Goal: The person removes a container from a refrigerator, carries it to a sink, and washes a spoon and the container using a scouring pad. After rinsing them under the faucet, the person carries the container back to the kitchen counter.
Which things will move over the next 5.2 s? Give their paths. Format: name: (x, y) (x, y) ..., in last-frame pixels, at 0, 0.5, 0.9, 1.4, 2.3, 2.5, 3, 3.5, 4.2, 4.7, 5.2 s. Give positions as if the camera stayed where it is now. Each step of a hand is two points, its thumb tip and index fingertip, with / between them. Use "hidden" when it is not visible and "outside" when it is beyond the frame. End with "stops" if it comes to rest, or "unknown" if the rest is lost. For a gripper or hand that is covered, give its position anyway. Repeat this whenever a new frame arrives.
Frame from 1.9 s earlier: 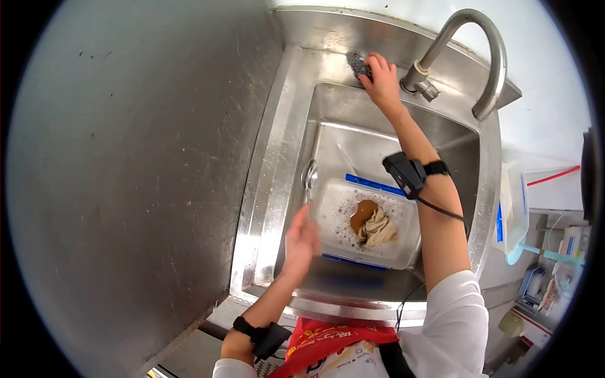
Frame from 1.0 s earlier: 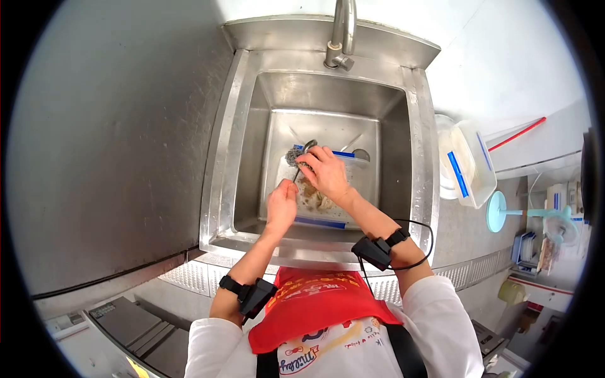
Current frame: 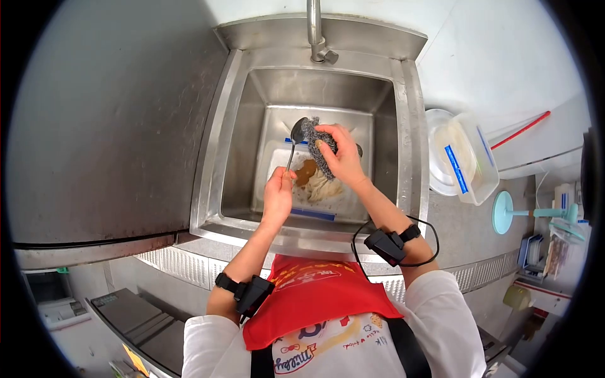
metal spoon: (293, 149) (293, 153) (286, 151) (281, 158) (281, 170) (275, 166) (282, 166) (280, 181) (278, 184) (283, 172) (280, 175)
steel wool scouring pad: (320, 145) (299, 137) (279, 149) (291, 139) (308, 162) (302, 166) (305, 156) (278, 163) (284, 159) (320, 157) (303, 169)
left hand: (287, 174)/(294, 179) (288, 172)/(292, 180) (279, 173)/(282, 181) (273, 175)/(278, 184) (278, 190)/(283, 194) (275, 183)/(282, 188) (280, 184)/(286, 183) (276, 186)/(276, 190) (278, 183)/(280, 192) (279, 185)/(288, 187) (279, 182)/(285, 183)
right hand: (323, 143)/(322, 130) (305, 148)/(303, 139) (288, 160)/(286, 153) (299, 151)/(298, 138) (298, 148)/(298, 143) (294, 155)/(295, 147) (303, 144)/(304, 132) (284, 171)/(283, 166) (288, 166)/(289, 160) (320, 143)/(320, 136) (311, 153)/(307, 147)

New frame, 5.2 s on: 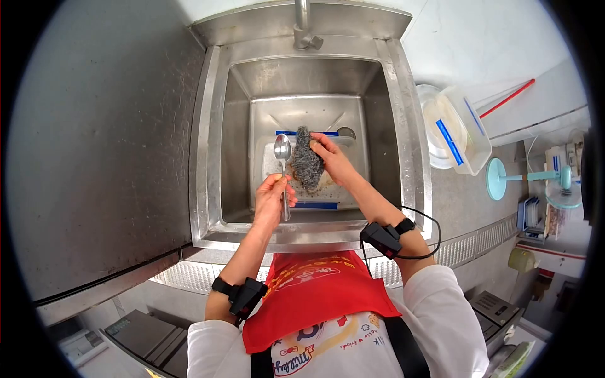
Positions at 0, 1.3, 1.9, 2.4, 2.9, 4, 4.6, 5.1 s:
metal spoon: (284, 170) (298, 179) (271, 158) (284, 155) (285, 180) (289, 153) (279, 154) (266, 153)
steel wool scouring pad: (306, 161) (314, 173) (286, 151) (276, 170) (278, 158) (282, 174) (306, 144) (282, 180)
left hand: (285, 178)/(290, 178) (275, 162)/(273, 162) (282, 178)/(281, 173) (286, 186)/(288, 189) (285, 188)/(288, 192) (283, 180)/(278, 175) (278, 179)/(273, 176) (267, 176)/(263, 171)
right hand: (313, 143)/(307, 137) (289, 171)/(289, 164) (299, 161)/(292, 148) (286, 178)/(285, 170) (287, 164)/(289, 155) (289, 180)/(286, 171) (309, 147)/(308, 136) (292, 186)/(288, 179)

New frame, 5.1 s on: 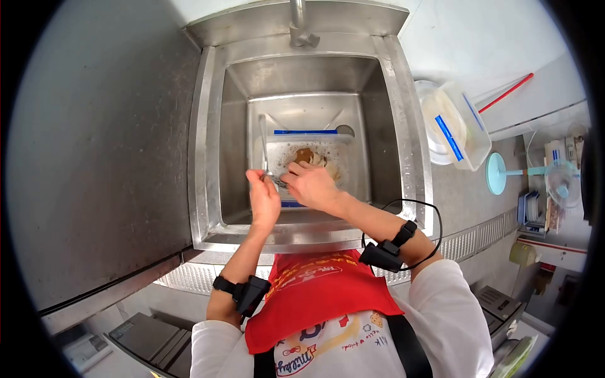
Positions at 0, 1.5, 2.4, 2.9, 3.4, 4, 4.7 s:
metal spoon: (265, 153) (289, 167) (303, 168) (279, 184) (273, 168) (300, 168) (260, 171)
steel wool scouring pad: (282, 180) (283, 163) (326, 168) (290, 168) (325, 149) (415, 208) (338, 156)
left hand: (266, 177)/(262, 172) (276, 183)/(275, 183) (285, 186)/(282, 190) (277, 169)/(284, 170) (273, 174)/(279, 174) (300, 174)/(306, 166) (261, 173)/(264, 171)
right hand: (292, 186)/(287, 179) (288, 172)/(288, 163) (313, 147)/(310, 149) (298, 176)/(290, 167) (322, 150)/(324, 141) (419, 191)/(416, 182) (352, 153)/(344, 150)

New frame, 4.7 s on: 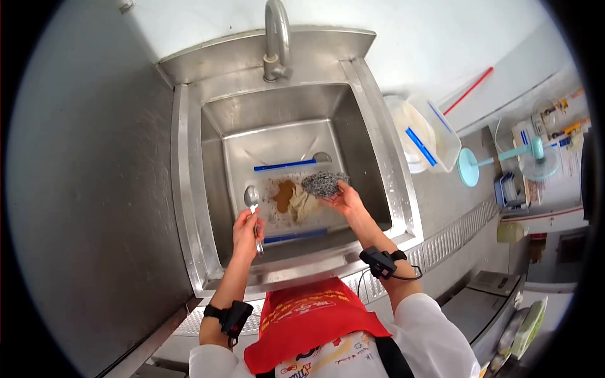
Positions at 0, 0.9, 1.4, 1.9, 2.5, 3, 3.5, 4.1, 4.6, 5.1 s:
metal spoon: (254, 212) (253, 205) (252, 205) (262, 204) (238, 203) (233, 214) (236, 230) (239, 232) (236, 216) (274, 178)
steel wool scouring pad: (323, 184) (308, 72) stops
clear plastic container with blue clips: (292, 200) (292, 200) (290, 195) (289, 192) (291, 200) (297, 186) (317, 171) (340, 187) (301, 203) (306, 185)
beige dishcloth: (303, 203) (303, 203) (303, 203) (291, 195) (259, 205) (256, 220) (257, 254) (255, 274) (255, 274) (281, 193)
left hand: (255, 214)/(258, 211) (253, 204)/(254, 200) (258, 206)/(260, 205) (270, 206)/(270, 203) (252, 215)/(251, 215) (247, 227)/(247, 228) (248, 244)/(246, 243) (250, 246)/(249, 245) (251, 229)/(252, 228) (279, 194)/(281, 192)
right hand: (338, 180)/(330, 178) (334, 146)/(345, 142) (304, 171)/(302, 159) (293, 202)/(290, 203) (334, 188)/(337, 186) (340, 170)/(343, 167) (326, 188)/(327, 179) (364, 224)/(372, 222) (350, 202)/(359, 205) (346, 187)/(353, 188)

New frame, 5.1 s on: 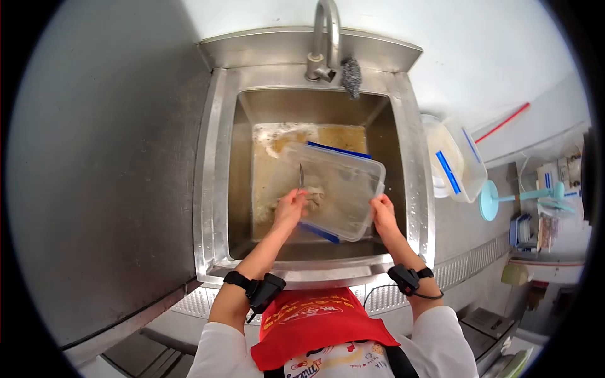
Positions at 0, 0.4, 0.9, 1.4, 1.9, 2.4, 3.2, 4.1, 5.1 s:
metal spoon: (302, 179) (256, 183) (265, 209) hidden hidden hidden hidden hidden hidden
clear plastic container with blue clips: (331, 191) (335, 184) (335, 182) (327, 181) (322, 179) (307, 179) (298, 183) (317, 194) (309, 205)
beige dishcloth: (310, 198) (307, 158) (307, 158) (307, 158) (291, 181) (304, 206) (337, 201) hidden (326, 240)
left hand: (304, 195)/(306, 194) (254, 197)/(254, 186) (269, 218)/(264, 216) (273, 195)/(273, 190) (283, 215)/(280, 208) (272, 210)/(270, 204) (254, 205)/(249, 202) (288, 207)/(271, 179) (287, 209)/(275, 218)
right hand: (371, 200)/(377, 202) (380, 189)/(385, 190) (381, 188)/(384, 187) (388, 177)/(390, 171) (281, 211)/(280, 188) (292, 222)/(287, 215) (334, 227)/(330, 210) (300, 269)/(307, 251) (291, 249)/(287, 237)

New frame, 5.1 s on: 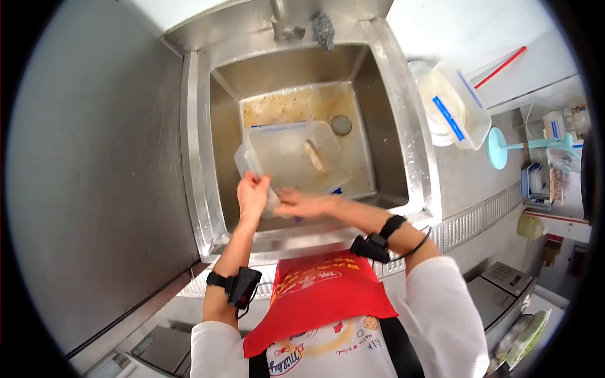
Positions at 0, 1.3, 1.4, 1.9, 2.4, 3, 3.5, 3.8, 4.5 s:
clear plastic container with blue clips: (293, 167) (303, 160) (304, 160) (303, 168) (299, 167) (294, 166) (294, 167) (303, 138) (281, 158)
beige dishcloth: (286, 200) (292, 163) (280, 159) (268, 138) (324, 132) (326, 151) (336, 164) (349, 117) (308, 155)
left hand: (270, 175)/(260, 186) (272, 178)/(262, 179) (275, 178)/(267, 173) (275, 185)/(264, 182) (273, 187)/(262, 184) (254, 184)/(246, 185) (254, 187)/(246, 189) (268, 195)/(262, 190) (248, 175)/(248, 142)
right hand: (279, 215)/(277, 203) (302, 173)/(299, 165) (287, 169)/(284, 158) (279, 122)/(282, 116) (318, 128)/(322, 127) (336, 141)/(338, 132) (347, 163)/(352, 160) (359, 116)/(362, 110) (320, 129)/(300, 109)

